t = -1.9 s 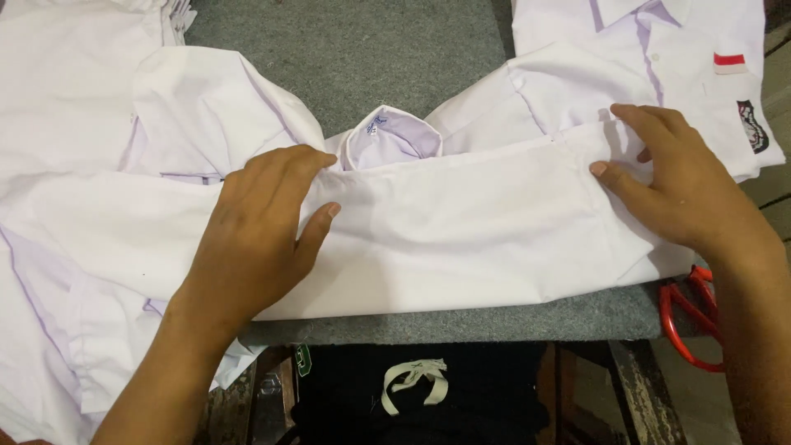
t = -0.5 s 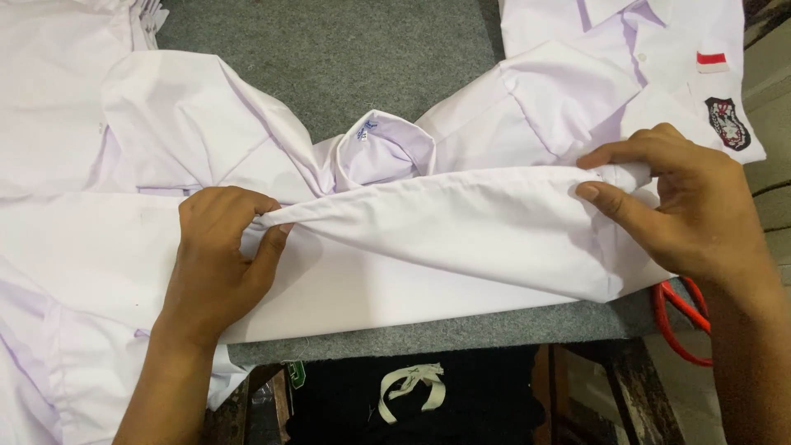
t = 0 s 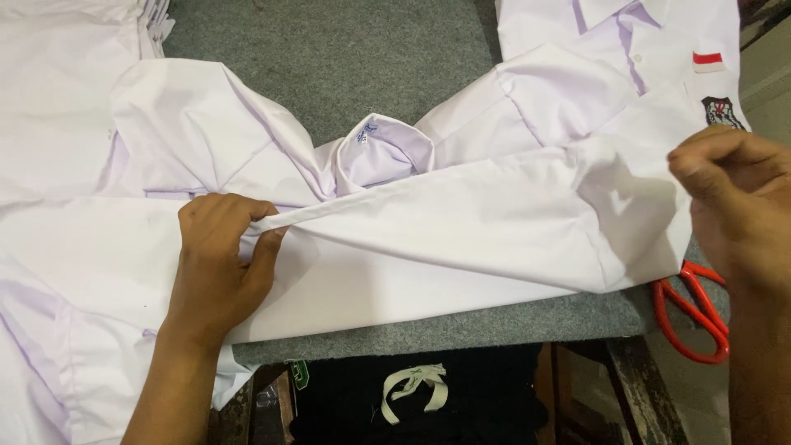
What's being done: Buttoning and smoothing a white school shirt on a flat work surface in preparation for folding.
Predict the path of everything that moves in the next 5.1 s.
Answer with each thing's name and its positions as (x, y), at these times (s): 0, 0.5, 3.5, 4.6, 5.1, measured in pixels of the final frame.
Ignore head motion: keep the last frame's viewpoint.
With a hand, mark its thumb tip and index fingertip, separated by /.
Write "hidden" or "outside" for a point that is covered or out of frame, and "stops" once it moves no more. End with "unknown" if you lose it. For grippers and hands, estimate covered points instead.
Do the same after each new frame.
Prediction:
white short-sleeved school shirt: (414, 241) (412, 246) (387, 248) (385, 247) (394, 296)
left hand: (275, 229)/(274, 218) (275, 231)/(273, 221) (396, 382)/(398, 388) (307, 246)/(294, 185) unknown

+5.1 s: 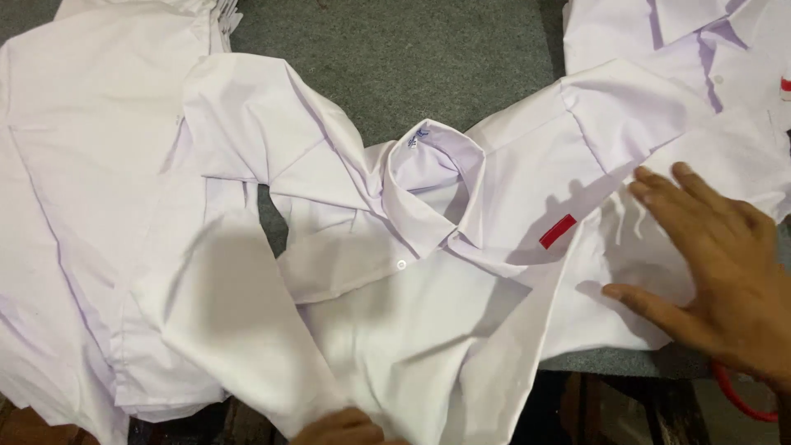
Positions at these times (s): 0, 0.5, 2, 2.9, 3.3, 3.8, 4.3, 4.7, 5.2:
white short-sleeved school shirt: (426, 303) (429, 310) (448, 207) (459, 229) (460, 240) (468, 236) (469, 229) (476, 228) (478, 234)
right hand: (615, 295)/(636, 185) (577, 309)/(560, 229) outside (540, 312)/(568, 320) (519, 313)/(534, 339) (450, 117)/(453, 60) (477, 27)/(499, 61) (477, 144)/(510, 138) (520, 341)/(528, 304)

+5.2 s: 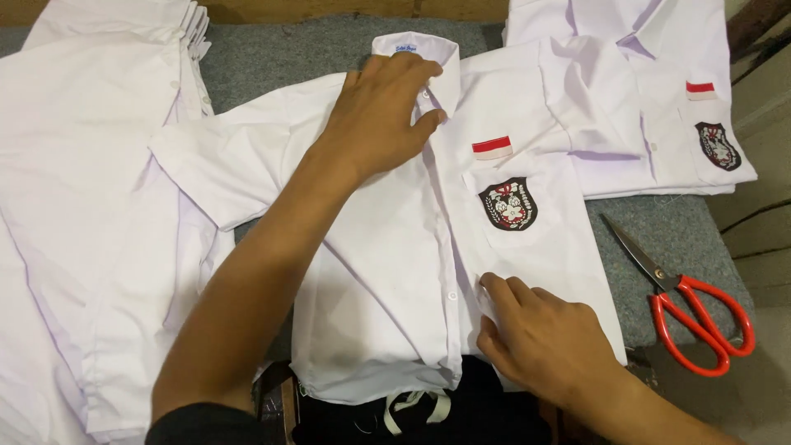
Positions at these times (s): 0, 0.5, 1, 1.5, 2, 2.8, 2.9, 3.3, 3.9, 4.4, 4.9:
left hand: (436, 116)/(438, 74) (433, 64)/(429, 71) (426, 70)/(419, 79) (404, 78)/(427, 55) (410, 79)/(429, 48) (428, 159)/(437, 146) (426, 158)/(433, 149) (423, 152)/(427, 148) (417, 159)/(432, 137) (407, 143)/(427, 121) (400, 111)/(422, 99)
right hand: (488, 324)/(492, 289) (491, 364)/(473, 323) (466, 420)/(458, 377) (452, 135)/(459, 135) (420, 149)/(439, 127) (457, 137)/(468, 139) (454, 139)/(466, 136) (447, 148)/(459, 149) (447, 155)/(450, 161) (443, 157)/(457, 161) (440, 154)/(440, 144)

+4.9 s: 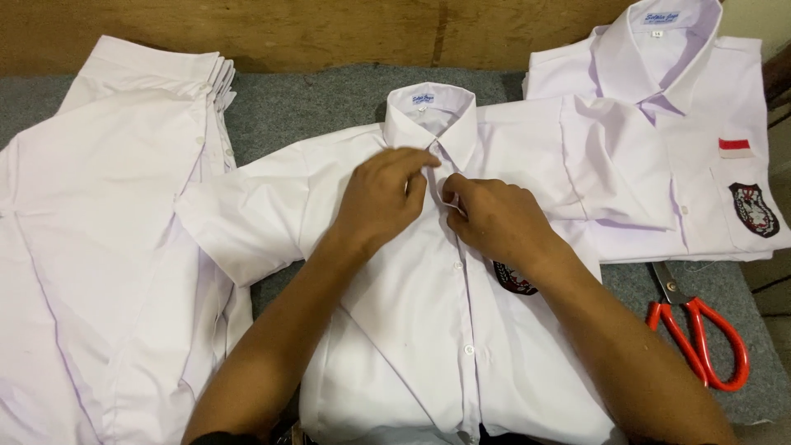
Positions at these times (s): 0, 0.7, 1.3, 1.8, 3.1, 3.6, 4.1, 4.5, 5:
left hand: (415, 174)/(437, 162) (433, 135)/(436, 129) (439, 202)/(443, 193) (438, 194)/(439, 196) (439, 197)/(434, 191) (431, 195)/(421, 170) (433, 198)/(418, 166) (427, 193)/(415, 167) (426, 192)/(419, 168)
right hand: (455, 213)/(455, 201) (461, 204)/(463, 206) (458, 192)/(468, 200) (456, 198)/(454, 200) (452, 206)/(455, 201) (453, 202)/(453, 196) (450, 203)/(444, 192) (460, 199)/(447, 190) (448, 203)/(439, 189)

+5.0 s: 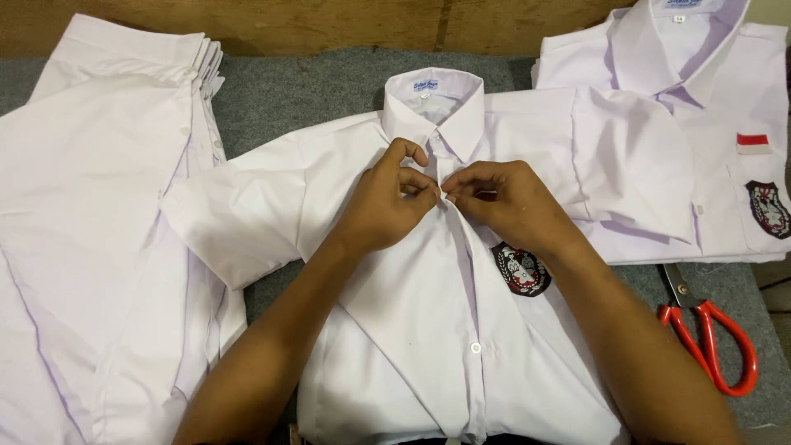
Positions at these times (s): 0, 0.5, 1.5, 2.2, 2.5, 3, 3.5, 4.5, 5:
left hand: (430, 193)/(423, 166) (429, 193)/(422, 167) (427, 198)/(410, 170) (426, 200)/(412, 173) (432, 203)/(417, 171) (430, 206)/(419, 174) (431, 207)/(427, 175) (414, 192)/(412, 152) (437, 206)/(439, 208)
right hand: (453, 204)/(444, 189) (445, 213)/(441, 190) (447, 212)/(441, 194) (450, 207)/(437, 195) (449, 207)/(441, 194) (449, 208)/(440, 197) (446, 210)/(440, 200) (469, 193)/(473, 181) (462, 197)/(462, 194)

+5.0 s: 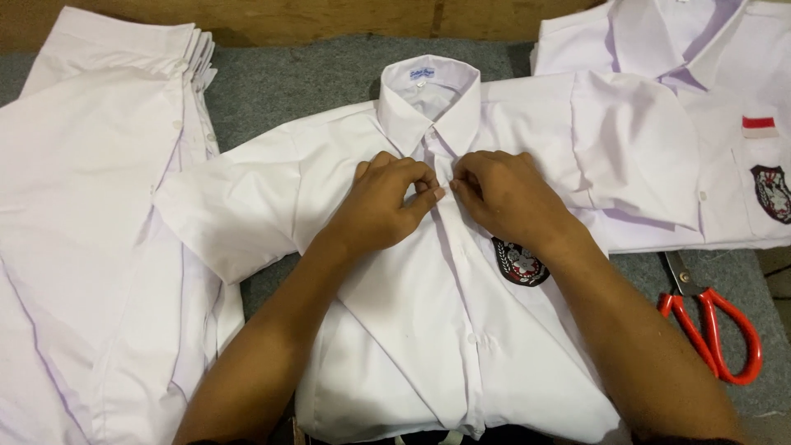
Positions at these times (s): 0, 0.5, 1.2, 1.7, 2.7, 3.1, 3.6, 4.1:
left hand: (432, 194)/(435, 197) (429, 202)/(437, 169) (437, 203)/(433, 158) (429, 188)/(428, 147) (428, 182)/(425, 140) (295, 107)/(302, 87) (288, 108)/(300, 108) (276, 99)/(284, 100)
right hand: (458, 185)/(458, 183) (479, 175)/(484, 175) (441, 201)/(462, 200) (447, 205)/(459, 207) (453, 197)/(460, 201) (448, 197)/(468, 208) stops

